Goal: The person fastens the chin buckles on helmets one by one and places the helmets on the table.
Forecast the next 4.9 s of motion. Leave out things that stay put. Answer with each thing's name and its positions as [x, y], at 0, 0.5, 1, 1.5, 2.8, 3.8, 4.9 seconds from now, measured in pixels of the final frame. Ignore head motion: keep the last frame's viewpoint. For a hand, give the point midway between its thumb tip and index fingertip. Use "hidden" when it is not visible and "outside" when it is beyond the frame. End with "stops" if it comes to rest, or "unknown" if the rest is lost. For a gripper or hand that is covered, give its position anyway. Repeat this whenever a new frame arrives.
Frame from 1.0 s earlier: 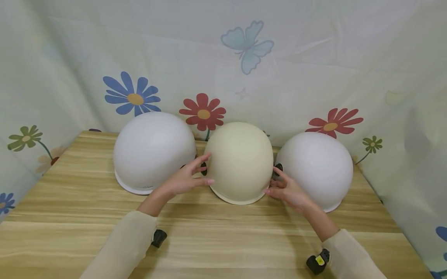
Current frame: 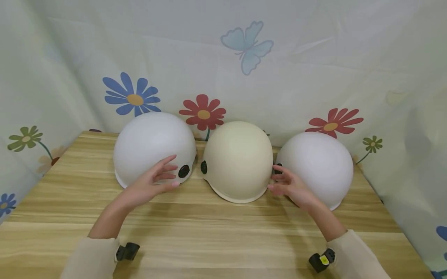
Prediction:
left hand: [175, 168] [136, 165] [113, 165] [112, 168] [118, 169] [119, 167] [117, 162]
right hand: [265, 174] [255, 175] [222, 184] [196, 186] [183, 173] [179, 175] [176, 174]

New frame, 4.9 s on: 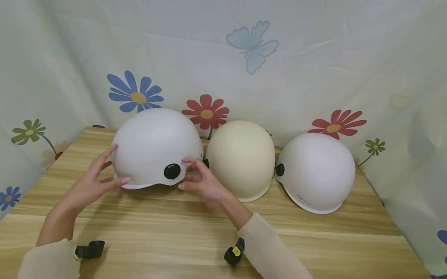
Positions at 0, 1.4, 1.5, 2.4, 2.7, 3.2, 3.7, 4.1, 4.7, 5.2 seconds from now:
white helmet with red chin buckle: [157, 148] [159, 146] [159, 145] [158, 144] [157, 144] [157, 144] [156, 145] [157, 144] [157, 144] [152, 136]
left hand: [120, 160] [126, 158] [129, 158] [153, 172] [158, 171] [161, 171] [163, 170] [158, 172] [163, 171] [150, 159]
right hand: [179, 173] [178, 163] [177, 163] [177, 163] [178, 163] [178, 162] [177, 163] [176, 164] [177, 164] [185, 154]

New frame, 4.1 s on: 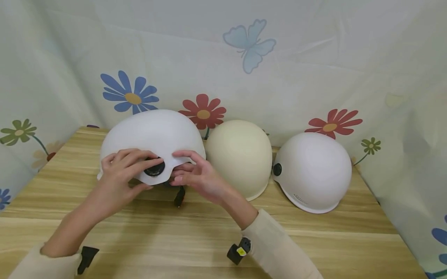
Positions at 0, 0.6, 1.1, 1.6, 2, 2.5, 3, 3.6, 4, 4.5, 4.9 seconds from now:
white helmet with red chin buckle: [152, 146] [152, 145] [147, 138] [139, 134] [144, 147] [147, 157] [144, 162] [149, 163] [156, 162] [160, 164] [161, 164]
left hand: [154, 175] [158, 173] [145, 162] [130, 155] [122, 149] [106, 143] [100, 152] [104, 153] [108, 160] [110, 166] [127, 152]
right hand: [173, 165] [174, 165] [182, 155] [191, 144] [192, 150] [191, 166] [194, 166] [196, 171] [201, 159] [203, 154] [203, 155]

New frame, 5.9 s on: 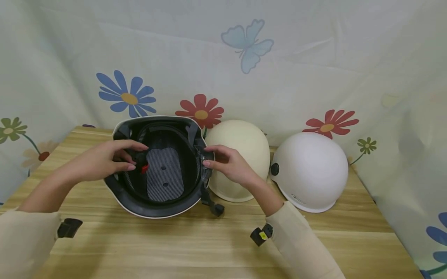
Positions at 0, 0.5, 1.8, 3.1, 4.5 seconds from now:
left hand: [138, 158] [132, 160] [117, 160] [112, 157] [129, 162]
right hand: [201, 157] [202, 158] [201, 158] [202, 161] [206, 176]

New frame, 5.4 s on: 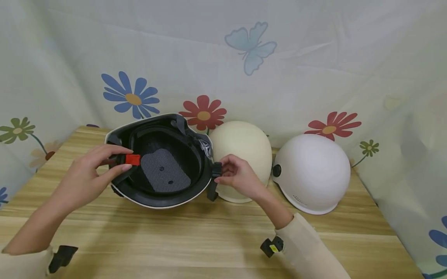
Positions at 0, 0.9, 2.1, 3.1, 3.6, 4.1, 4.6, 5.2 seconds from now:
left hand: [129, 160] [144, 159] [154, 165] [156, 168] [157, 168] [156, 166] [157, 164] [154, 162]
right hand: [213, 174] [210, 151] [182, 165] [179, 168] [178, 168] [179, 168] [179, 166] [178, 164]

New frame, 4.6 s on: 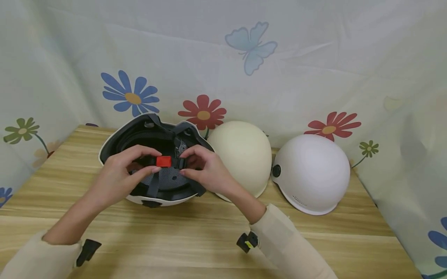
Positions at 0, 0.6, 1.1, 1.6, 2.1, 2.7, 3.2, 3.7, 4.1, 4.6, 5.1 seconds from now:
left hand: [156, 163] [153, 161] [154, 162] [155, 162] [154, 160] [157, 162] [150, 166] [138, 191] [119, 177] [103, 160] [141, 176]
right hand: [178, 165] [177, 163] [177, 165] [177, 167] [174, 166] [170, 167] [183, 163] [199, 171] [201, 174] [205, 162] [199, 168]

